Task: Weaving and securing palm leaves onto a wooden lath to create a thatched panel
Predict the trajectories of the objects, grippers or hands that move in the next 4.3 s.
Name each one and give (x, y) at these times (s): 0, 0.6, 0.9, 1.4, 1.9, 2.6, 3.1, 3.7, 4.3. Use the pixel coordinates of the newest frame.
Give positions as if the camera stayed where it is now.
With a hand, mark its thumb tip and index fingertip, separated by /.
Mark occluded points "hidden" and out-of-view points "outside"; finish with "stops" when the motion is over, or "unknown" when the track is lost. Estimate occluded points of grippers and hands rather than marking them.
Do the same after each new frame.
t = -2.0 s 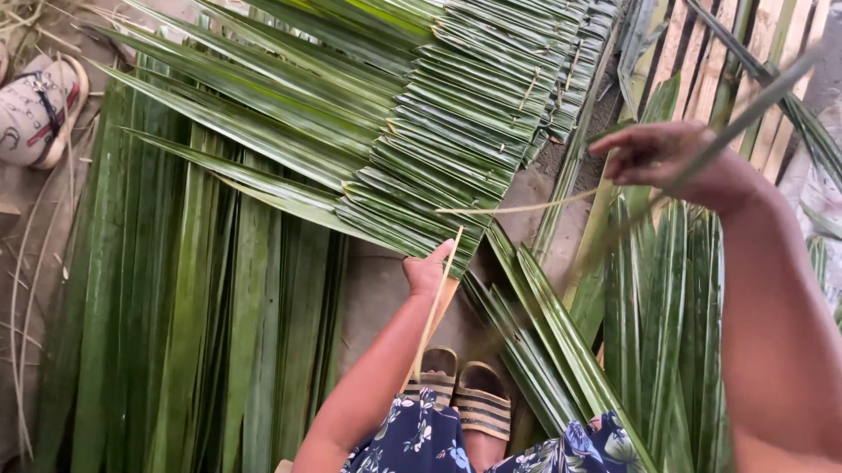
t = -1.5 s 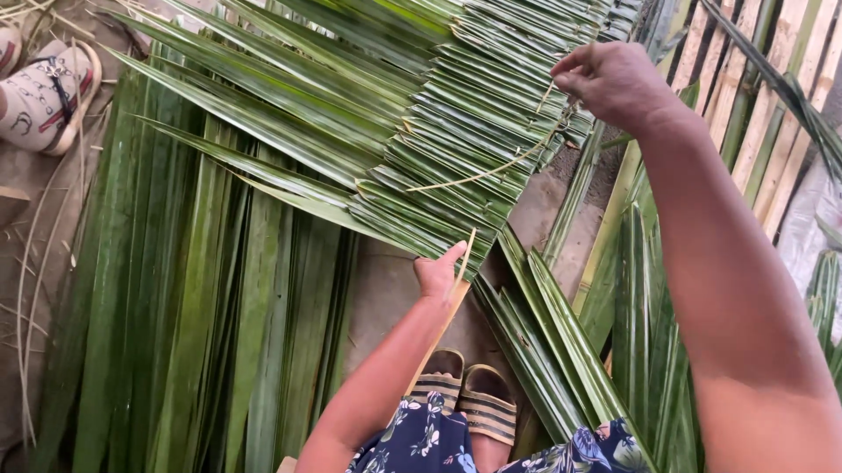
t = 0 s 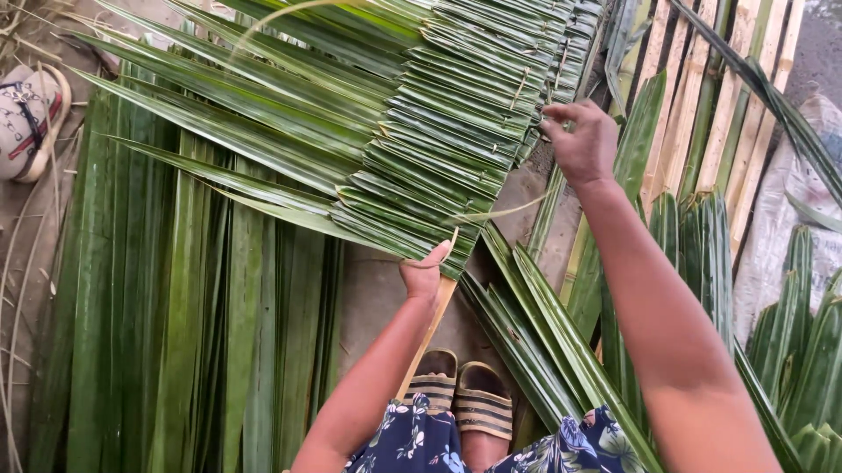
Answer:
thatched palm panel on wooden lath: (434, 131) (434, 142) (433, 142) (429, 140) (432, 138) (429, 145) (425, 149) (432, 137) (431, 135)
long thin binding strip: (550, 191) (599, 172) (555, 161) (507, 116) (481, 163) (522, 158) (506, 223) (521, 236) (466, 229)
left hand: (449, 251)/(434, 251) (449, 239)/(426, 263) (449, 239)/(422, 263) (440, 255)/(425, 254) (444, 246)/(429, 249) (437, 250)/(425, 254) (441, 245)/(429, 248) (448, 243)/(435, 245) (451, 238)/(441, 243)
right hand: (543, 125)/(541, 114) (632, 122)/(626, 115) (571, 106)/(567, 96) (482, 170)/(510, 134) (452, 201)/(477, 220) (495, 190)/(495, 199) (462, 232)/(466, 231) (459, 234)/(465, 237) (451, 237)/(461, 237)

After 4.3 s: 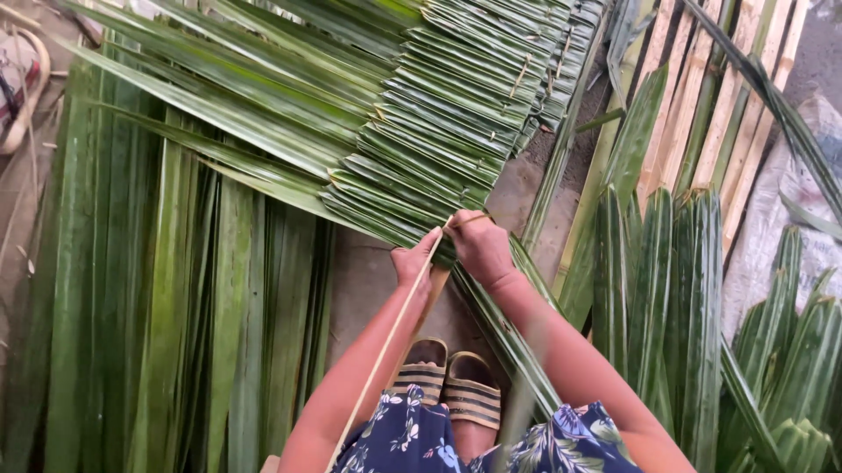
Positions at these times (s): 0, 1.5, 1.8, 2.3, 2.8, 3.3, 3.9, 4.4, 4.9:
thatched palm panel on wooden lath: (428, 125) (423, 127) (423, 128) (426, 126) (424, 129) (432, 102) (427, 80) (433, 83) (430, 97)
long thin binding strip: (460, 222) (397, 271) (396, 275) (400, 274) (406, 279) (415, 268) (389, 249) (505, 153) (424, 165)
left hand: (445, 231)/(435, 235) (436, 224)/(403, 248) (434, 228)/(406, 251) (434, 228)/(412, 248) (437, 223)/(419, 244) (441, 223)/(434, 244) (432, 218)/(417, 237) (412, 206)/(400, 224) (417, 209)/(405, 226)
right hand: (445, 230)/(455, 230) (445, 242)/(446, 249) (444, 244)/(449, 248) (440, 244)/(450, 248) (457, 249)/(459, 254) (435, 269)/(425, 266) (719, 425)/(702, 417) (454, 127)/(456, 121) (391, 193)/(393, 191)

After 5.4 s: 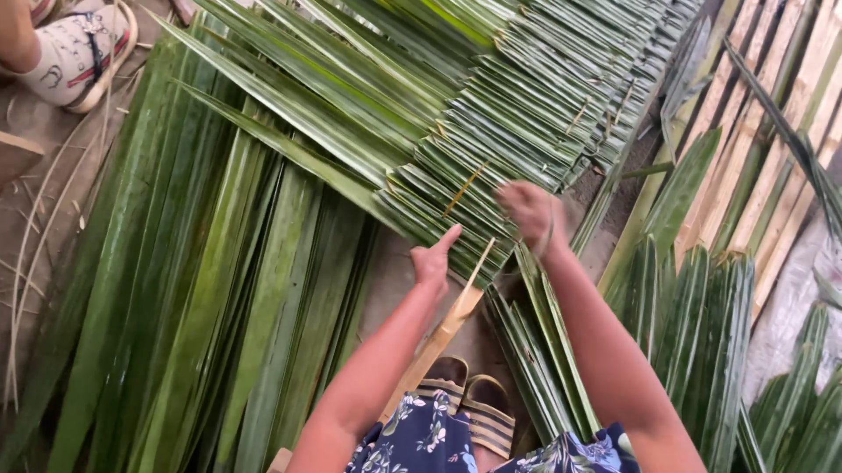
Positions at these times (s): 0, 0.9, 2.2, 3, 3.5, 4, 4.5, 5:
thatched palm panel on wooden lath: (489, 138) (497, 146) (501, 143) (494, 152) (511, 147) (544, 119) (539, 125) (560, 124)
long thin binding strip: (526, 236) (488, 306) (473, 301) (470, 320) (477, 299) (447, 331) stops
left hand: (461, 226)/(436, 243) (472, 246)/(455, 271) (472, 245)/(444, 269) (472, 246)/(464, 258) (468, 255)/(453, 275) (462, 340)/(457, 350) (489, 311)/(482, 320) (478, 299)/(469, 288)
right hand: (504, 197)/(499, 182) (485, 373)/(474, 343) (460, 369)/(450, 366) (444, 331)/(445, 374) (459, 391)/(456, 338) (541, 221)/(549, 173) (535, 240)/(556, 223) (617, 409)/(621, 396)

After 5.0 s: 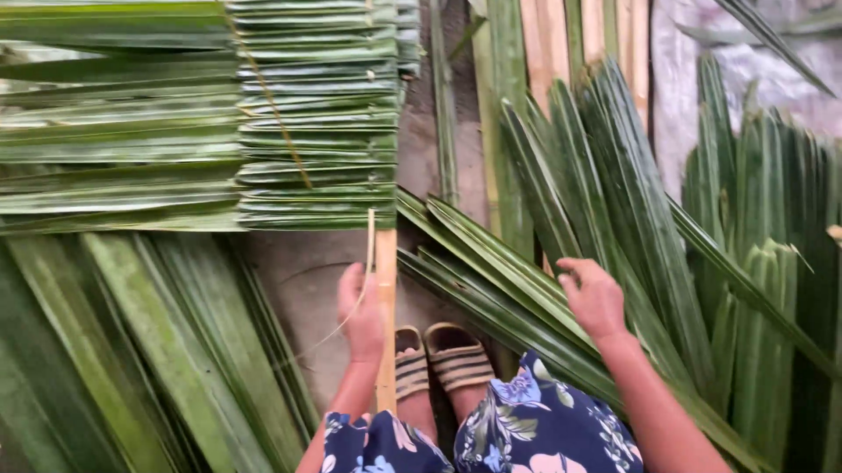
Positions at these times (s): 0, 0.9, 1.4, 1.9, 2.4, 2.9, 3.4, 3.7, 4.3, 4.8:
long green palm leaf: hidden (570, 244) (543, 250) (572, 245) (639, 273) (766, 321) (512, 300) (503, 300) (501, 290) (503, 290)
long green palm leaf: hidden hidden hidden hidden hidden (663, 306) (663, 306) (619, 263) (589, 247) (578, 233)
left hand: (365, 276)/(356, 268) (449, 286)/(451, 291) (447, 291)/(450, 296) (455, 295)/(458, 303) (499, 280)/(501, 278) (509, 307)/(507, 300) (485, 258)/(479, 269) (474, 261)/(471, 265) (490, 258)/(477, 267) (497, 263)/(481, 272)
right hand: (562, 277)/(559, 263) (580, 235)/(609, 215) (566, 254)/(559, 243) (584, 248)/(577, 233) (658, 269)/(633, 242) (803, 335)/(785, 306) (570, 274)/(575, 265) (599, 247)/(599, 252) (628, 242)/(641, 238) (563, 259)/(577, 243)

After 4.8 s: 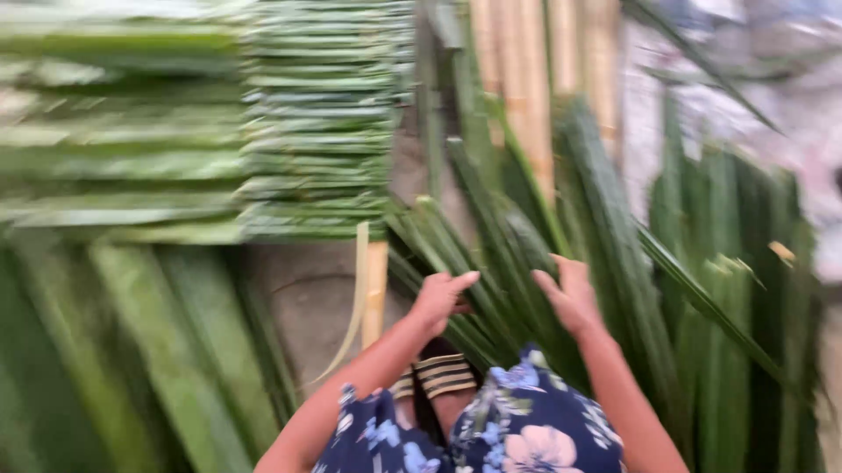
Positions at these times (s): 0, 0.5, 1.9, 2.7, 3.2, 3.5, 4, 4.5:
long green palm leaf: (484, 300) (495, 319) stops
long green palm leaf: (553, 250) (578, 304) hidden hidden hidden hidden hidden hidden
broad green palm leaf: hidden (714, 309) (761, 251) hidden hidden hidden hidden hidden
bunch of green palm leaves: (713, 220) (713, 220) (713, 220) (713, 220) (711, 241) (682, 243) (587, 289) (524, 277)
left hand: (479, 274)/(465, 284) (478, 268)/(475, 258) (505, 286)/(479, 258) (466, 318)/(473, 307) (481, 314)/(491, 304) (489, 311)/(499, 300) (483, 314)/(489, 305) (458, 292)/(463, 282)
right hand: (538, 272)/(551, 258) (656, 288)/(657, 283) (789, 305)/(782, 289) (634, 210)/(690, 185) (699, 181)/(703, 173) (612, 132)/(602, 87) (466, 187)/(471, 168) (509, 237)/(525, 221)

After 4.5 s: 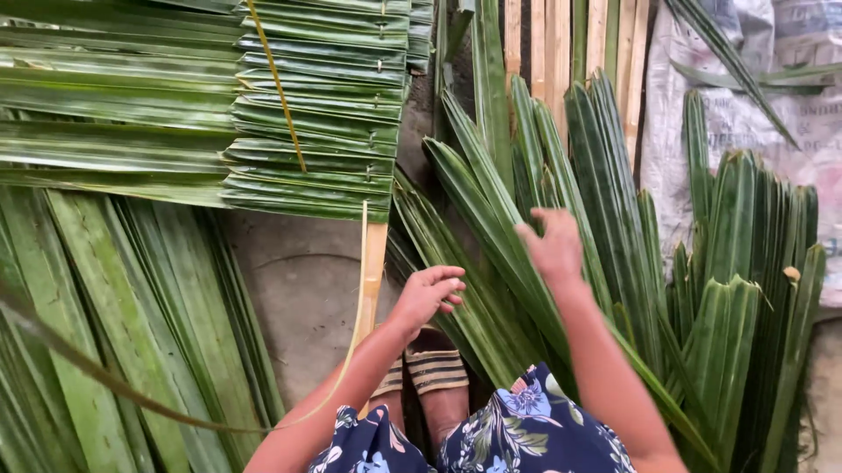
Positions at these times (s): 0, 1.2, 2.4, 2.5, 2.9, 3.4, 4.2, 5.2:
long green palm leaf: (480, 302) (466, 294) (477, 301) (477, 302) (472, 302) (415, 281) (422, 259) (418, 255)
left hand: (457, 282)/(462, 272) (449, 277)/(450, 280) (476, 292)/(456, 299) (475, 291)/(458, 296) (465, 300)/(456, 295) (348, 264)/(341, 267) (329, 244)/(321, 245) (370, 231)/(353, 230)
right hand: (516, 229)/(533, 214) (472, 238)/(483, 209) (491, 301)/(494, 285) (487, 301)/(490, 286) (487, 308)/(502, 304) (407, 289)/(419, 279) (393, 250)/(397, 238) (384, 248)/(389, 233)

